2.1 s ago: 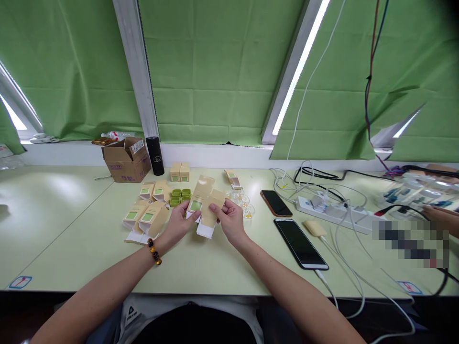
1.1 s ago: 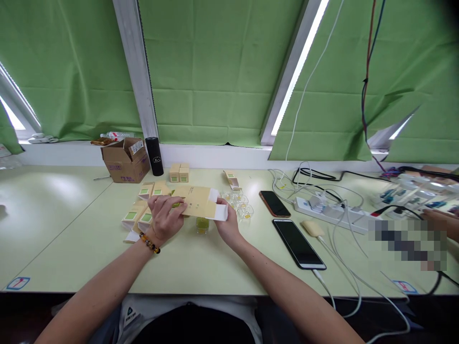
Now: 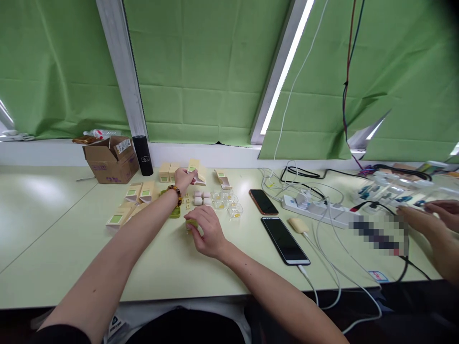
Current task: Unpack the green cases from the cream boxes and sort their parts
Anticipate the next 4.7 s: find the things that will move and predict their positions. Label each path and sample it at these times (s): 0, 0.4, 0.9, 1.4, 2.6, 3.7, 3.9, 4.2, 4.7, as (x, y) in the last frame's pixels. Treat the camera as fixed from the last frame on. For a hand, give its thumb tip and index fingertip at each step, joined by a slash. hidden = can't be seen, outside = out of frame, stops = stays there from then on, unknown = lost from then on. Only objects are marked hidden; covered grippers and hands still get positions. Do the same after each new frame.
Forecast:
flattened cream box: (196, 173) (207, 178) (209, 178) stops
green case base: (191, 226) (191, 226) (191, 226) (191, 226) (187, 211) (183, 216) (186, 211) (185, 210) (187, 218)
right hand: (190, 225)/(184, 220) (190, 228)/(182, 224) (191, 228)/(182, 224) (198, 220)/(190, 216) (192, 214)/(189, 209) (189, 227)/(192, 214) (192, 221)/(201, 202) (190, 219)/(193, 207) (191, 218)/(192, 221)

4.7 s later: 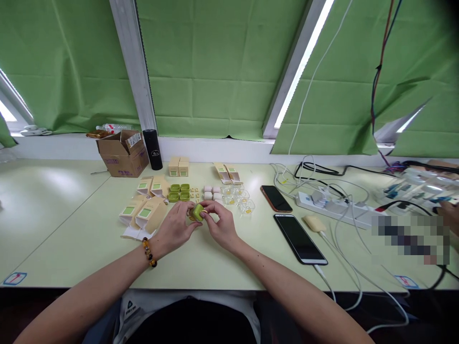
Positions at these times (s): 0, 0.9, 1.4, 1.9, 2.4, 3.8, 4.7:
green case base: (198, 212) (209, 210) (207, 217) (224, 197) (213, 204) (187, 195) (194, 203)
clear plastic case lid: (193, 214) (185, 202) (182, 198) (191, 211) (203, 219) (231, 206) hidden
white rounded insert: hidden (205, 215) (203, 222) (218, 201) (208, 208) (186, 199) (195, 205)
left hand: (199, 222)/(196, 209) (190, 209)/(185, 191) (177, 191)/(185, 195) (201, 217)/(197, 200) (212, 224)/(203, 197) (192, 201)/(185, 189) (201, 209)/(192, 200)
right hand: (201, 212)/(203, 215) (209, 202)/(213, 207) (205, 210)/(210, 212) (223, 194)/(226, 196) (213, 198)/(216, 202) (240, 215)/(238, 211) (209, 210)/(208, 198)

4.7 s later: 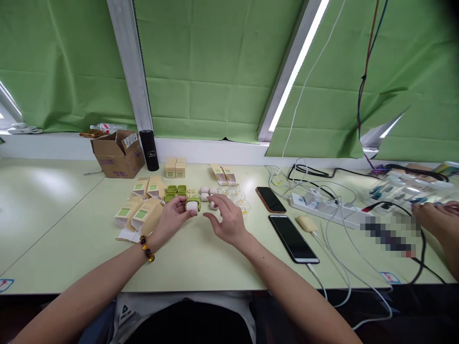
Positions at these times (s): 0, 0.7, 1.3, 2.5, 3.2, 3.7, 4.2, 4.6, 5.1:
green case base: (192, 204) (201, 209) (199, 208) (196, 210) (197, 208) (199, 207) (193, 200) (184, 194) (185, 194)
white rounded insert: (192, 206) (202, 209) (201, 209) (199, 211) (203, 207) (208, 199) (220, 194) (213, 191) (203, 203)
left hand: (198, 210)/(189, 202) (196, 211)/(197, 201) (197, 212)/(198, 201) (192, 211)/(199, 205) (200, 214)/(199, 202) (199, 213)/(197, 200) (194, 208)/(191, 193) (187, 202)/(181, 188) (187, 203)/(181, 188)
right hand: (207, 211)/(206, 199) (200, 215)/(200, 201) (201, 216)/(199, 202) (198, 215)/(194, 205) (204, 211)/(201, 203) (212, 201)/(208, 197) (227, 188)/(217, 195) (211, 193)/(213, 190) (205, 208)/(206, 202)

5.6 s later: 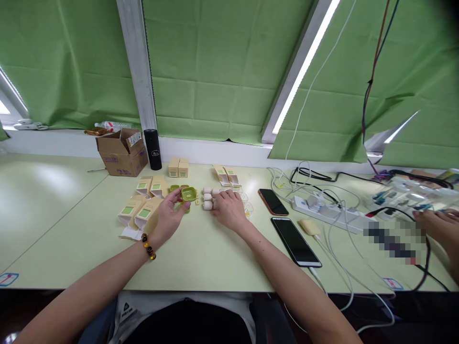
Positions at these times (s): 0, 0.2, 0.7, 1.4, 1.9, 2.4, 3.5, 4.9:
green case base: (189, 194) (188, 194) (190, 195) (197, 201) (202, 210) (205, 206) (201, 211) (201, 213)
left hand: (190, 202)/(185, 188) (191, 202)/(186, 188) (192, 203)/(186, 189) (192, 201)/(197, 207) (195, 204)/(199, 221) (197, 210)/(199, 201) (196, 211)/(196, 213) (200, 216)/(200, 206)
right hand: (214, 210)/(214, 200) (221, 208)/(219, 204) (223, 208)/(218, 202) (206, 212)/(205, 203) (204, 216)/(203, 200) (203, 214)/(205, 195) (198, 219)/(199, 202) (206, 210)/(201, 212)

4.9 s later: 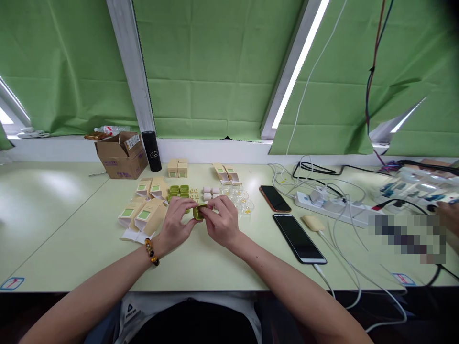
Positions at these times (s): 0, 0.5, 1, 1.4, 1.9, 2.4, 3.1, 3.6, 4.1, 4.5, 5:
green case base: (200, 212) (199, 211) (199, 209) (193, 202) (174, 197) (173, 193) (179, 189) (172, 182) (170, 202) (171, 205) (174, 208)
small gold ring fitting: hidden hidden hidden (202, 216) (197, 206) (195, 200) stops
left hand: (199, 215)/(199, 206) (199, 214)/(197, 205) (200, 214)/(196, 203) (193, 207)/(189, 197) (181, 194)/(177, 185) (180, 191)/(179, 194) (175, 190)/(179, 191) (172, 185)/(172, 188) (172, 200)/(171, 208) (172, 202)/(168, 211) (173, 207)/(166, 218)
right hand: (205, 209)/(200, 212) (205, 211)/(200, 215) (204, 213)/(198, 216) (206, 215)/(198, 218) (206, 199)/(203, 202) (196, 200)/(194, 202) (195, 232)/(197, 236) stops

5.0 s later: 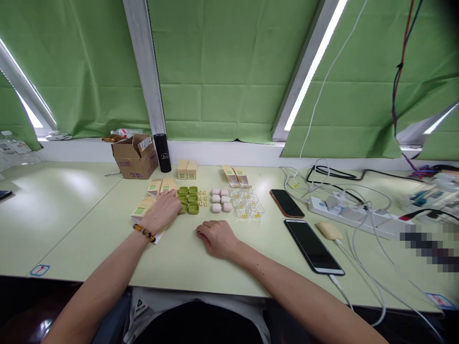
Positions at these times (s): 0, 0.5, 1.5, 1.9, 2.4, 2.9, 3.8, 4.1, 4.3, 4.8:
closed cream box with green label: (182, 170) (182, 170) (182, 170) (182, 170) (182, 170) (183, 169) (196, 165) (205, 177) (210, 200) (211, 205)
left hand: (183, 208)/(176, 218) (179, 208)/(174, 218) (173, 205)/(173, 209) (169, 203)/(171, 203) (173, 188)/(173, 190) (186, 173)/(190, 164) (196, 168)/(192, 160) (201, 172)/(192, 166) (205, 192)/(196, 184) (207, 202)/(201, 198)
right hand: (200, 234)/(202, 237) (201, 235)/(202, 237) (199, 233)/(195, 225) (199, 233)/(195, 226) (199, 233)/(197, 229) (199, 234)/(199, 233) (201, 230)/(198, 225) (211, 212)/(211, 204) (209, 213)/(218, 190) (211, 217)/(219, 196)

